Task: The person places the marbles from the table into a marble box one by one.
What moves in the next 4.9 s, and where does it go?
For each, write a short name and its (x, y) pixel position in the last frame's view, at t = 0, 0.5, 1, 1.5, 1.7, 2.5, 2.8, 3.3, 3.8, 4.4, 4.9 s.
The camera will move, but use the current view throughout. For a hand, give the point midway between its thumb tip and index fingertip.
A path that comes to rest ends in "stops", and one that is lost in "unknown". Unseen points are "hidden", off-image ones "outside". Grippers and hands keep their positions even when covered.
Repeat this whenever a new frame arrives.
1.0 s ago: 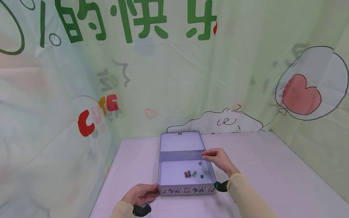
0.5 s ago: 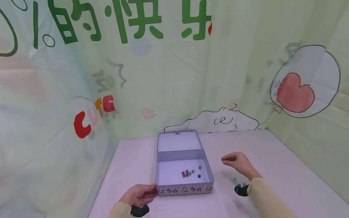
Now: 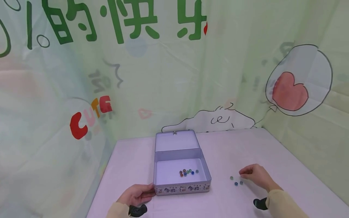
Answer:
blue-gray glass marble: (241, 182) (241, 183) (242, 174) (226, 161) (211, 157) (183, 154) (178, 170) stops
right hand: (248, 174) (248, 182) (249, 173) (234, 160) (218, 155) (191, 151) (192, 151) (200, 150) (234, 154) (237, 173) (237, 176)

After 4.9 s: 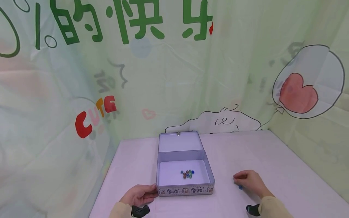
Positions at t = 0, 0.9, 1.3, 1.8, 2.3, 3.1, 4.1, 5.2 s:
light green glass marble: (235, 180) (225, 163) (194, 162) (193, 178) stops
blue glass marble: (240, 187) (240, 187) (240, 187) (240, 187) (240, 187) (240, 187) (240, 187) (236, 175)
right hand: (241, 179) (232, 160) (203, 159) (204, 158) (207, 158) (246, 166) (247, 185) (242, 172)

